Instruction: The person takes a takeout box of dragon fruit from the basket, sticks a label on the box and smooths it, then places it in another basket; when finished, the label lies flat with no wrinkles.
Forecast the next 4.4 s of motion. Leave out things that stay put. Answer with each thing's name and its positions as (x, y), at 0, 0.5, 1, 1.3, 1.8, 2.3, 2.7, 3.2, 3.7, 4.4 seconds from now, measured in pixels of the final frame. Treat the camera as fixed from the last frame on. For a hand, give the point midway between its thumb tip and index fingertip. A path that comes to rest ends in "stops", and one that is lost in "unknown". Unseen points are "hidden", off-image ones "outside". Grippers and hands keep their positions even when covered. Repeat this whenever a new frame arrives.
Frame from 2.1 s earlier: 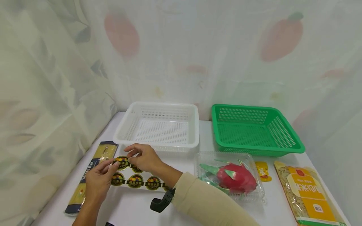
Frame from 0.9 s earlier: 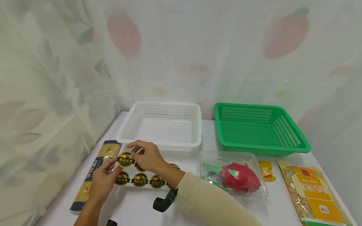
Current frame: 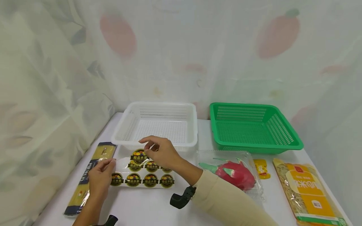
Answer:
round black and gold label: (139, 156) (151, 156) (158, 156) (160, 157) (165, 157) (170, 158) (174, 157) (179, 158) (184, 160) (191, 160)
left hand: (109, 160) (113, 163) (115, 165) (115, 165) (122, 159) (137, 155) (149, 154) (164, 154) (174, 153) (182, 154)
right hand: (137, 148) (148, 147) (155, 147) (157, 148) (163, 147) (167, 148) (171, 147) (176, 147) (181, 149) (190, 152)

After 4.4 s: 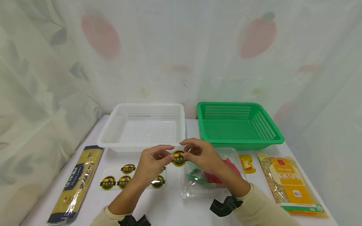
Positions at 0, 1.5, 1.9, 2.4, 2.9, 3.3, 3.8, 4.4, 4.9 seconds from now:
round black and gold label: (179, 158) (201, 159) (206, 160) (211, 161) stops
left hand: (170, 153) (191, 158) (196, 160) (202, 160) stops
right hand: (178, 151) (199, 155) (204, 156) (209, 156) (211, 158) (210, 159) (210, 159) (209, 160) (206, 161)

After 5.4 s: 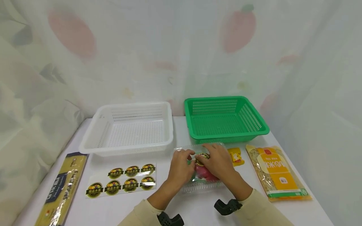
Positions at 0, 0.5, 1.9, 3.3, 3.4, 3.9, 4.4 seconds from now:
left hand: (191, 158) (190, 158) (186, 156) (168, 149) (167, 148) (159, 148) (144, 147)
right hand: (196, 152) (203, 150) (216, 152) (222, 162) stops

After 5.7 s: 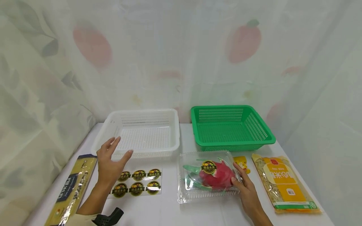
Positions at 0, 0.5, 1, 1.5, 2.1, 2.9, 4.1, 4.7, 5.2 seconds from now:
round black and gold label: (209, 167) (209, 167) (209, 167) (209, 167) (209, 167) (213, 168) (205, 142) (186, 119) (166, 110)
clear takeout box of dragon fruit: (209, 175) (209, 175) (209, 175) (209, 175) (208, 175) (212, 176) (203, 152) (184, 131) (165, 120)
left hand: (121, 145) (111, 146) (103, 145) stops
right hand: (229, 170) (229, 170) (229, 170) (230, 171) (230, 170) (236, 175) (233, 148) (214, 125) (191, 113)

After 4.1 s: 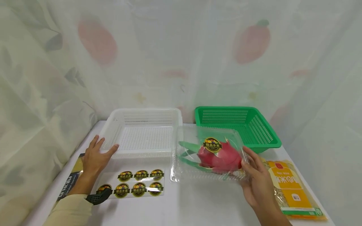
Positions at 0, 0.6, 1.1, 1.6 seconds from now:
round black and gold label: (212, 145) (193, 120) (173, 110) (158, 110)
clear takeout box of dragon fruit: (209, 154) (190, 132) (171, 121) (156, 121)
right hand: (241, 151) (221, 127) (198, 114) (179, 113)

